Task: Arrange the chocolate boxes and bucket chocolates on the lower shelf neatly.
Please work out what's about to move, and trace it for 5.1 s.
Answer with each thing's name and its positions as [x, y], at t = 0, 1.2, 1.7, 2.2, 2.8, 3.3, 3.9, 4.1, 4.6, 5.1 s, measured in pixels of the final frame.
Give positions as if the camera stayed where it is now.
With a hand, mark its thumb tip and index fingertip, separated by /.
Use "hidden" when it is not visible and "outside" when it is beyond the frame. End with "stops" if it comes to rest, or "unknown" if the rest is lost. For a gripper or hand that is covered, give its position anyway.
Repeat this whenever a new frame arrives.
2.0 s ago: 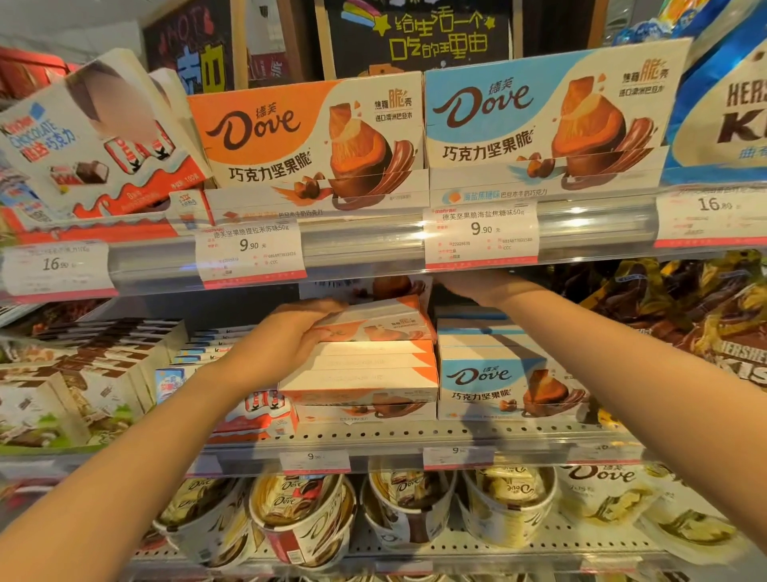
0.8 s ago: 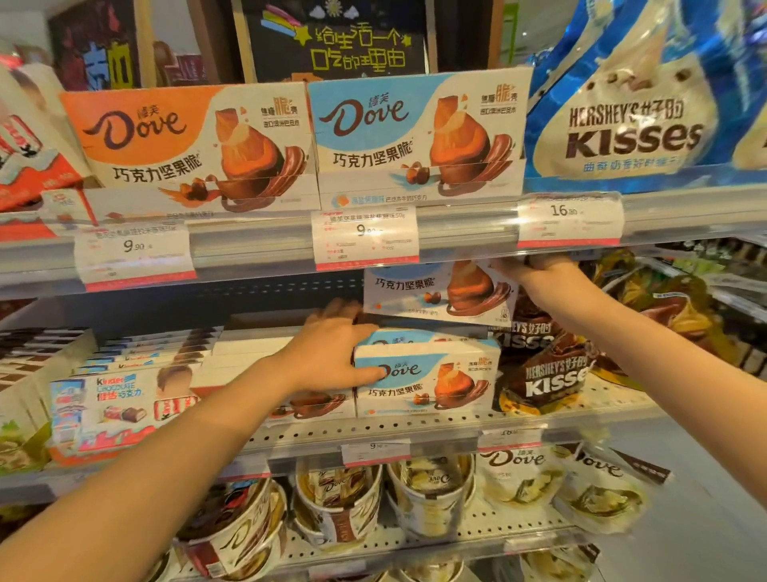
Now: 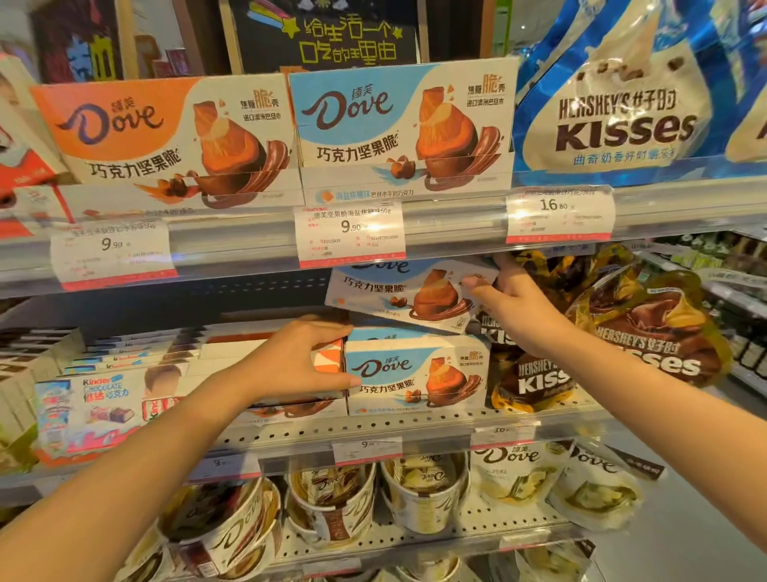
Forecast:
blue Dove chocolate box: [410, 292] [400, 331] [400, 334] hidden hidden hidden hidden hidden hidden hidden
left hand: [363, 377]/[373, 326] [365, 385]/[373, 310] [366, 375]/[371, 299] [361, 388]/[376, 323] [321, 372]/[317, 303] [312, 381]/[310, 323] [318, 392]/[329, 343] [317, 398]/[325, 345] [329, 383]/[328, 347] [331, 387]/[336, 329]
right hand: [461, 277]/[461, 244] [450, 311]/[431, 298] [445, 315]/[436, 297] [435, 377]/[422, 298] [404, 379]/[397, 302] [404, 375]/[393, 303] [407, 381]/[384, 311] [399, 384]/[378, 315] [392, 383]/[378, 315] [385, 387]/[384, 308]

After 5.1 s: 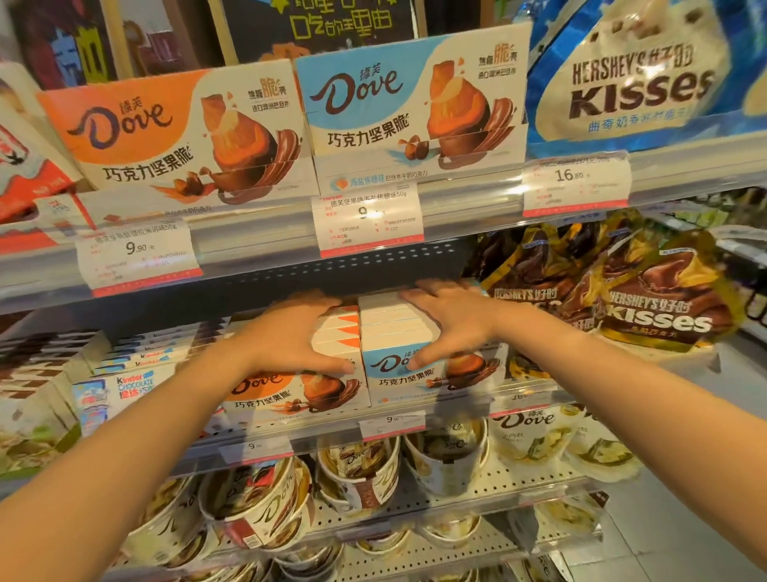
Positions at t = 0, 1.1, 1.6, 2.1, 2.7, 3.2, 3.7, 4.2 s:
brown Hershey's Kisses bag: [545, 342] [555, 323] [551, 325] [549, 323] [575, 323] stops
left hand: [357, 369]/[353, 312] [590, 321]/[567, 288] [566, 315]/[546, 311] [570, 315]/[552, 306] [577, 301]/[562, 275] [613, 376]/[598, 364] [541, 432]/[530, 436] [516, 403]/[502, 396]
right hand: [406, 365]/[398, 289] [686, 302]/[703, 262] [675, 290]/[665, 280] [661, 295]/[650, 289] [668, 295]/[673, 257] [703, 340]/[703, 329] [646, 422]/[641, 396] [634, 410]/[625, 406]

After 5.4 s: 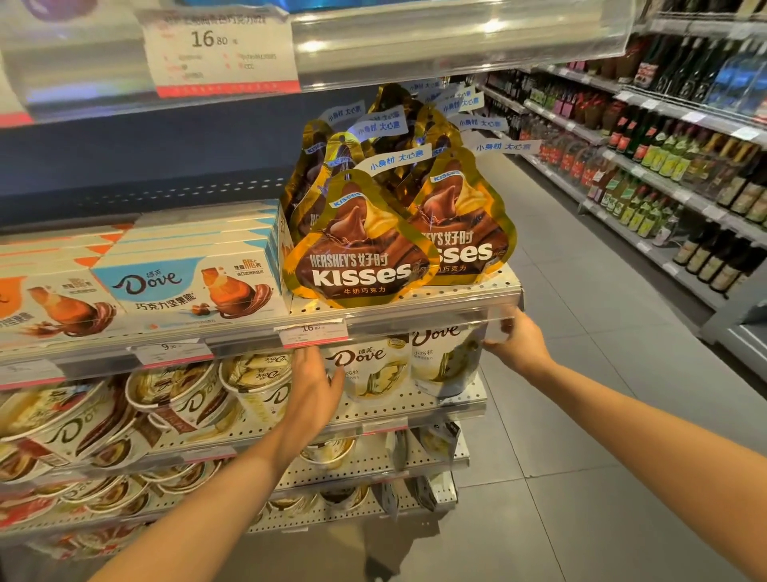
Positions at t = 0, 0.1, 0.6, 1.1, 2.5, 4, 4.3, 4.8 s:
cream Dove chocolate tub: [259, 383] [259, 383] [259, 383] [260, 382] [263, 376] [274, 372] [269, 374] [279, 374]
brown and white Dove chocolate tub: [177, 396] [177, 396] [177, 396] [175, 393] [194, 386] [196, 381] [191, 384] [212, 381]
left hand: [339, 368]/[325, 347] [340, 374]/[326, 342] [238, 411]/[240, 420] [170, 391]/[166, 406] [132, 379]/[139, 380] [149, 392]/[151, 378] [137, 395]/[144, 394] outside
right hand: [478, 338]/[493, 310] [483, 349]/[505, 320] [366, 391]/[364, 383] [290, 367]/[290, 378] [287, 375]/[270, 376] [276, 368]/[263, 382] [250, 367]/[245, 399] [82, 428]/[79, 412]

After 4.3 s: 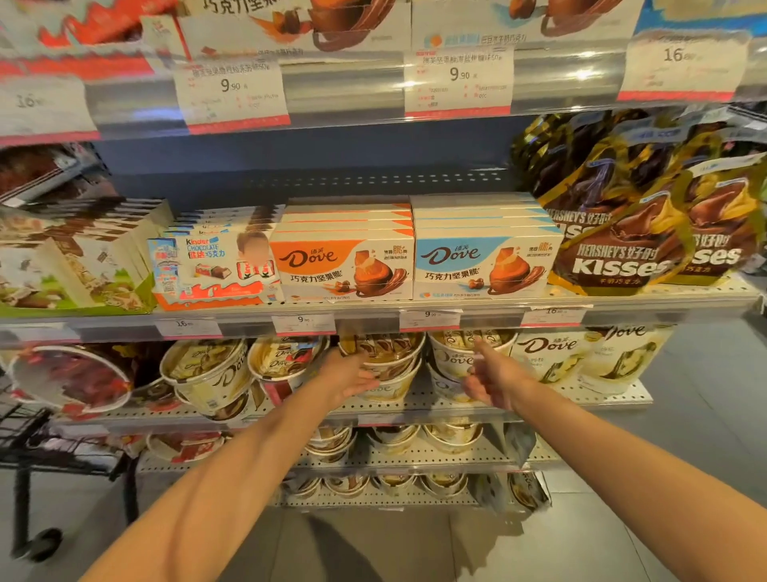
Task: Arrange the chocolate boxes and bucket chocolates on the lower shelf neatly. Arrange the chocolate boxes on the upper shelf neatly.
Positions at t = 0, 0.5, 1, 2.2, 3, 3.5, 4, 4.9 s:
brown and white Dove chocolate tub: [383, 354] [399, 353] stops
left hand: [370, 355]/[361, 356] [225, 385]/[217, 401] [205, 378]/[211, 362] [198, 364]/[189, 365] [183, 389]/[193, 365] [185, 352]/[198, 371] [201, 359]/[206, 370] [71, 322]/[71, 324]
right hand: [470, 341]/[471, 370] [338, 378]/[328, 364] [322, 396]/[308, 377] [282, 369]/[272, 354] [277, 373]/[276, 354] [282, 355]/[277, 378] [285, 353]/[276, 369] [101, 342]/[92, 347]

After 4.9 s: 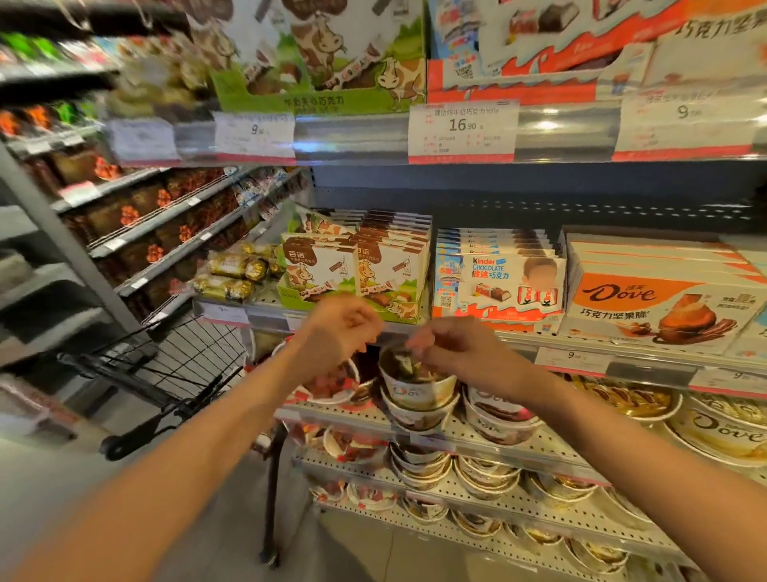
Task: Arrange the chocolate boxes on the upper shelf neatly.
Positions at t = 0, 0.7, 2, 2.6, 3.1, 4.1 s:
Bainuo milk chocolate box with cow picture: [324, 224] hidden [321, 229] [324, 233] [313, 237] [311, 217]
green tray of Bainuo chocolate boxes: [357, 268] [354, 267] [339, 265] stops
left hand: [380, 325]/[383, 329] [326, 291]/[347, 225] [308, 232]/[316, 215] [300, 232]/[312, 227] [286, 273]/[304, 243] [281, 235]/[284, 211]
right hand: [418, 351]/[408, 354] [372, 282]/[379, 225] [314, 278]/[329, 232] [316, 273]/[331, 238] [299, 275]/[314, 237] [317, 205]/[330, 187]

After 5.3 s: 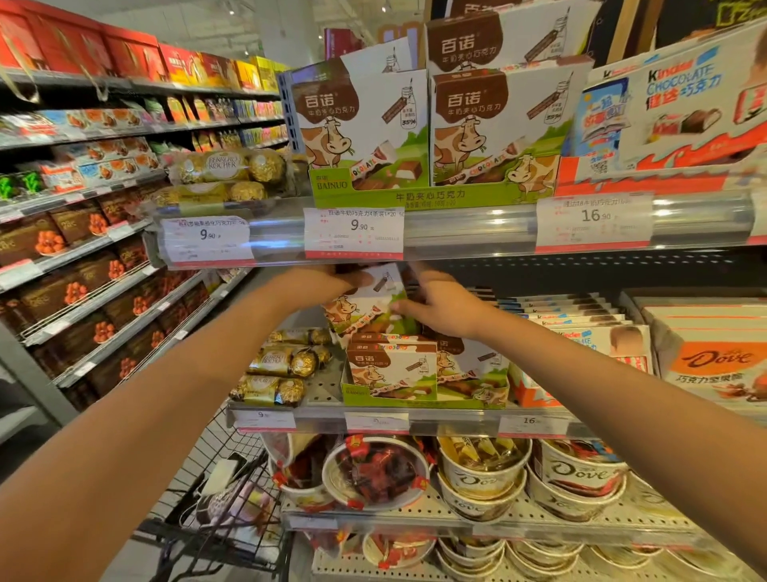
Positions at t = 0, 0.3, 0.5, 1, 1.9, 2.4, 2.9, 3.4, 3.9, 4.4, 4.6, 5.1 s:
Bainuo milk chocolate box with cow picture: [369, 305] [387, 317] [388, 322] [390, 333] hidden hidden hidden hidden hidden hidden hidden hidden
left hand: [372, 277]/[376, 256] [395, 307]/[405, 291] [398, 310]/[409, 295] [407, 330]/[390, 285] [411, 371]/[418, 301] [405, 372]/[424, 318] [450, 352]/[384, 286] [377, 286]/[364, 300] [368, 327]/[383, 332] [436, 381]/[420, 302] [423, 385]/[419, 298] [432, 380]/[425, 308]
right hand: [389, 306]/[389, 262] [436, 297]/[409, 279] [464, 331]/[437, 287] [445, 352]/[432, 301] [454, 369]/[444, 295] [448, 356]/[421, 309] [469, 339]/[494, 274] [489, 310]/[481, 298] [476, 316]/[471, 305] [444, 362]/[434, 298] [447, 371]/[430, 302] [439, 375]/[418, 322]

